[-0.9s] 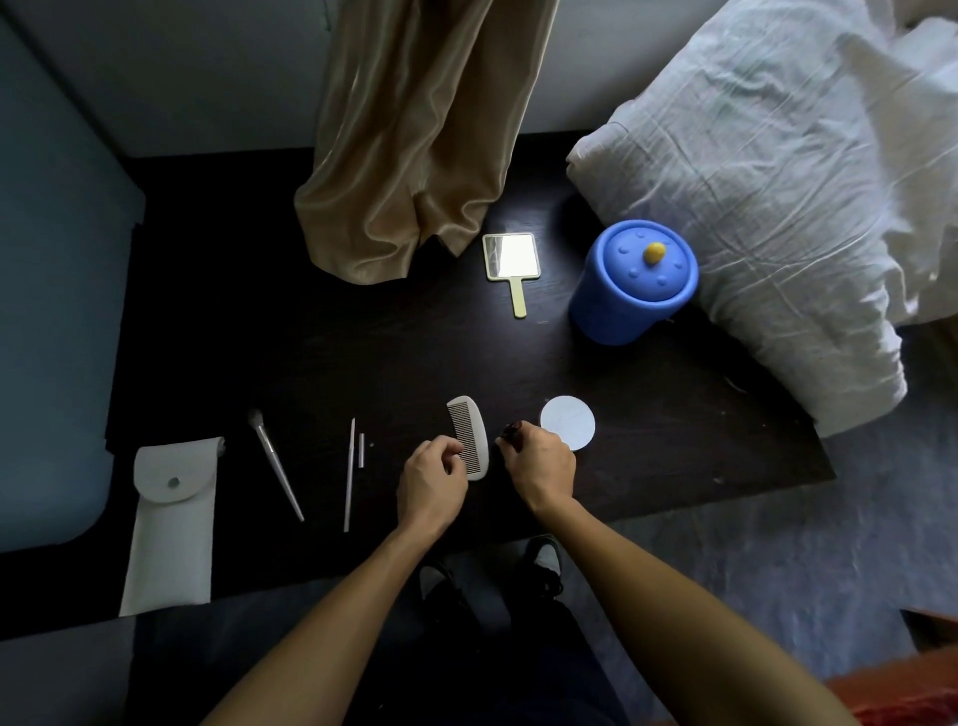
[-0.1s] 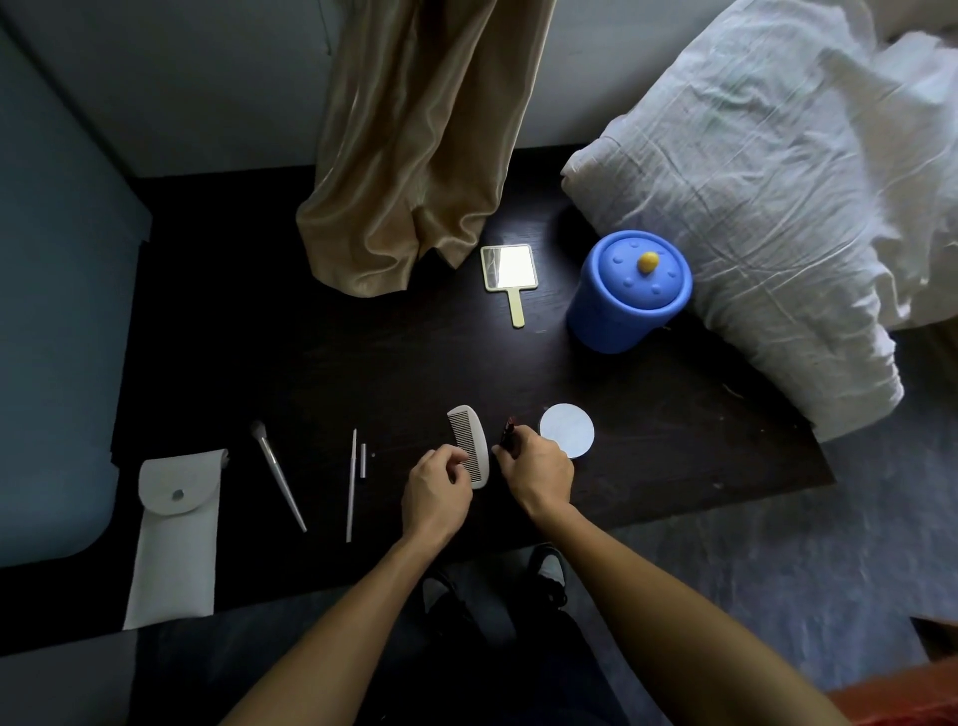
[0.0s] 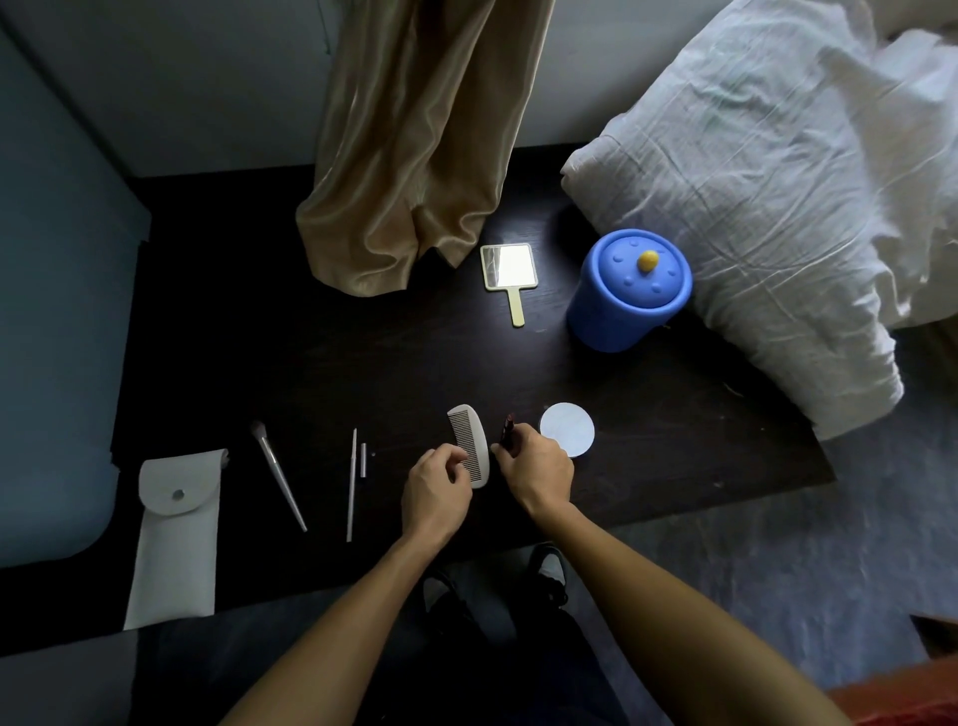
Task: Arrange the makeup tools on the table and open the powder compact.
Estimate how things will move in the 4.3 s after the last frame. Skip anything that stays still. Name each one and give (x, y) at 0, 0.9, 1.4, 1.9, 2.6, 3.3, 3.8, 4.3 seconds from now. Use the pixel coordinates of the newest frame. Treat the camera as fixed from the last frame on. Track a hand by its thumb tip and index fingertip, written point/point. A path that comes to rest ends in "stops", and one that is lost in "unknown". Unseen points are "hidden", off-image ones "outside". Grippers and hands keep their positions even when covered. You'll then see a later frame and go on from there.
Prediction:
slim black makeup pen: (507, 434) (483, 396) stops
round white powder compact: (567, 430) (565, 428) (568, 422) (592, 418) (598, 394) (568, 371) (590, 421) (589, 436)
left hand: (458, 464)/(466, 455) (504, 457)/(511, 449) (537, 466)/(538, 459) (568, 401)/(605, 412) (567, 384)/(603, 386) (536, 371)/(568, 366) (561, 434)/(571, 426) (569, 437)/(562, 425)
right hand: (497, 439)/(508, 437) (558, 433)/(568, 421) (553, 443)/(565, 392) (582, 435)/(593, 381) (594, 414)/(591, 361) (596, 396)/(616, 334) (632, 419)/(638, 378) (636, 433)/(639, 400)

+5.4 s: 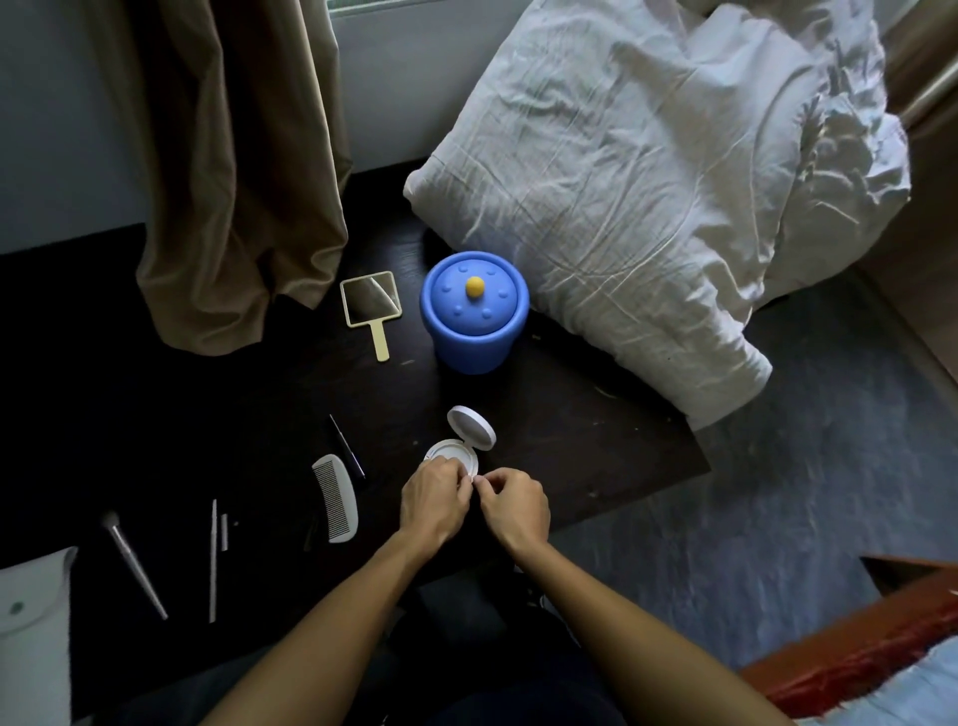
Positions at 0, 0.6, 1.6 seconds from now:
left hand: (468, 470)/(464, 485) (470, 476)/(469, 487) (376, 461)/(385, 463)

